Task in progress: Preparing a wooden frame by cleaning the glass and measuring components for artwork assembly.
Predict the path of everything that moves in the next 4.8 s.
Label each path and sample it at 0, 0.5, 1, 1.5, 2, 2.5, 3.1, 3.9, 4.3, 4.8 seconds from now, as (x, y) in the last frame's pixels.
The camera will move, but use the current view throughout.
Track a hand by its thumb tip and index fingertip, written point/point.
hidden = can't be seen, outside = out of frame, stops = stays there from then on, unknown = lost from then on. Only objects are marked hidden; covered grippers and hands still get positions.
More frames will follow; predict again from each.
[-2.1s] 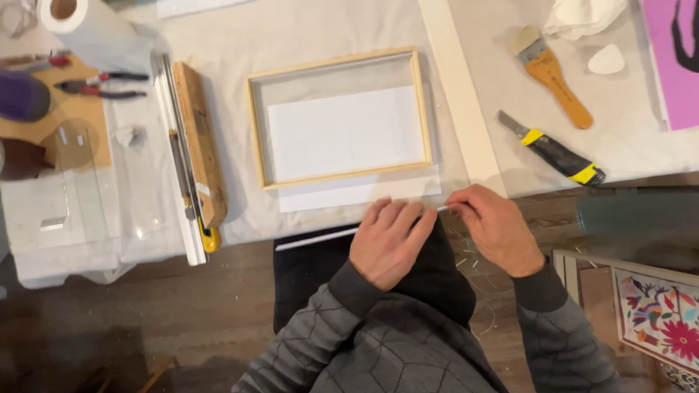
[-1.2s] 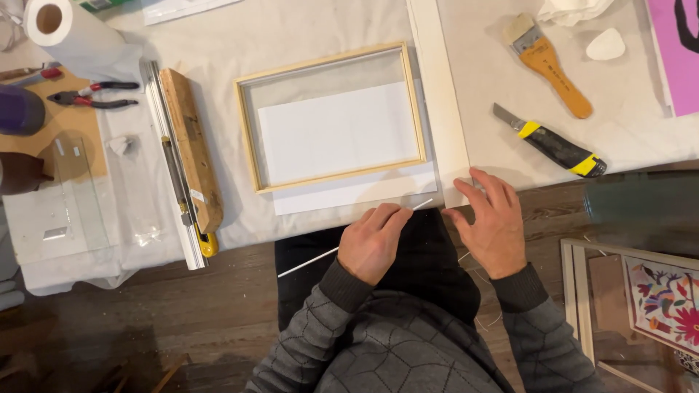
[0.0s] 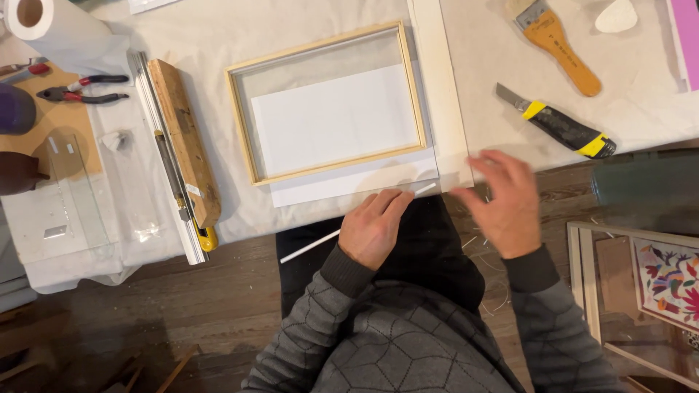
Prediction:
thin white spacer strip: (358, 223) (355, 198) (365, 195) (371, 191) (374, 189) (373, 189) (373, 188) (369, 195) (358, 205) (364, 233)
black and yellow utility knife: (558, 124) (551, 132) (505, 208) (463, 215) (461, 215) (461, 216) (457, 219) (481, 230) (522, 135) (523, 143)
left hand: (401, 212)/(409, 192) (410, 199)/(422, 178) (411, 190)/(422, 171) (426, 187)/(440, 166) (426, 184)/(440, 164) (424, 185)/(439, 164) (424, 184)/(439, 163) (422, 189)/(439, 166) (417, 187)/(422, 160) (401, 234)/(401, 200)
right hand: (458, 191)/(472, 160) (548, 153)/(564, 132) (496, 220)/(515, 192) (457, 235)/(463, 199) (457, 234)/(458, 198) (460, 232)/(458, 197) (458, 234)/(459, 198) (480, 236)/(494, 201) (506, 161)/(526, 125) (447, 216)/(442, 209)

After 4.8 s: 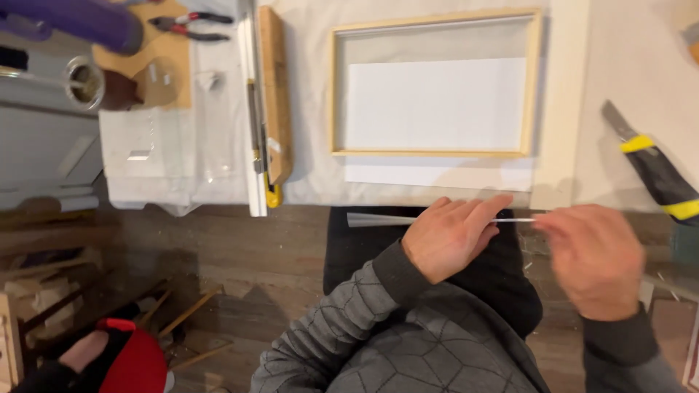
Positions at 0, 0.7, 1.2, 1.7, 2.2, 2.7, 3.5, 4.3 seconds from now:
thin white spacer strip: (448, 221) (444, 158) (429, 156) (425, 151) (430, 152) (429, 154) (424, 154) (422, 150)
left hand: (490, 231)/(504, 196) (323, 163)/(313, 140) (333, 167)/(330, 144) (336, 163)/(337, 150) (336, 162)/(339, 151) (336, 162)/(338, 150) (334, 163)/(336, 152) (333, 162)/(328, 150)
right hand: (547, 227)/(547, 218) (557, 158)/(556, 160) (517, 154)/(517, 155) (515, 155)/(513, 152) (516, 168)/(523, 149) (516, 150)/(527, 149) (514, 154)/(527, 147) (517, 142)/(533, 140)

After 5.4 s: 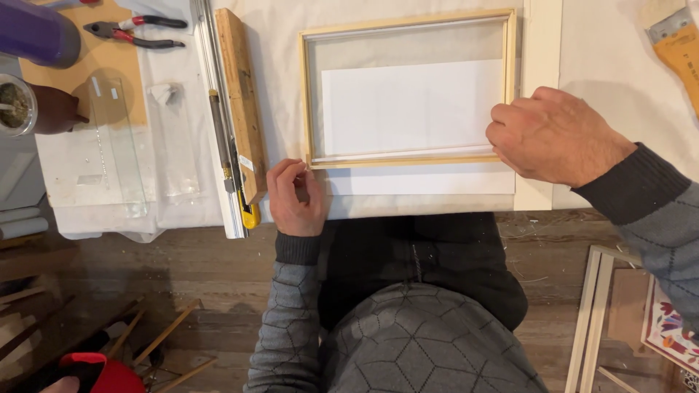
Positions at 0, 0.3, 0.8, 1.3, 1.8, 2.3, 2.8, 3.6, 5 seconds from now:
thin white spacer strip: (404, 154) (408, 152) (443, 154) (413, 247) (389, 273) (379, 310) (366, 298) (348, 310) (346, 314)
black and yellow utility knife: (636, 131) (636, 131) (636, 131) (636, 131) (636, 131) (631, 165) (598, 244) (438, 392) (440, 390)
left hand: (308, 173)/(301, 164) (308, 173)/(302, 165) (336, 199)/(334, 191) (476, 267)/(497, 238) (475, 295)/(486, 276) (430, 284)/(439, 263) (405, 275)/(417, 257) (396, 286)/(398, 279) (400, 300)/(395, 283)
right hand: (501, 143)/(522, 142) (505, 144)/(522, 141) (560, 165)/(578, 166) (542, 260)/(555, 248) (498, 281)/(502, 270) (604, 167)/(632, 148) (618, 204)/(618, 183) (425, 295)/(427, 289) (425, 287)/(412, 278)

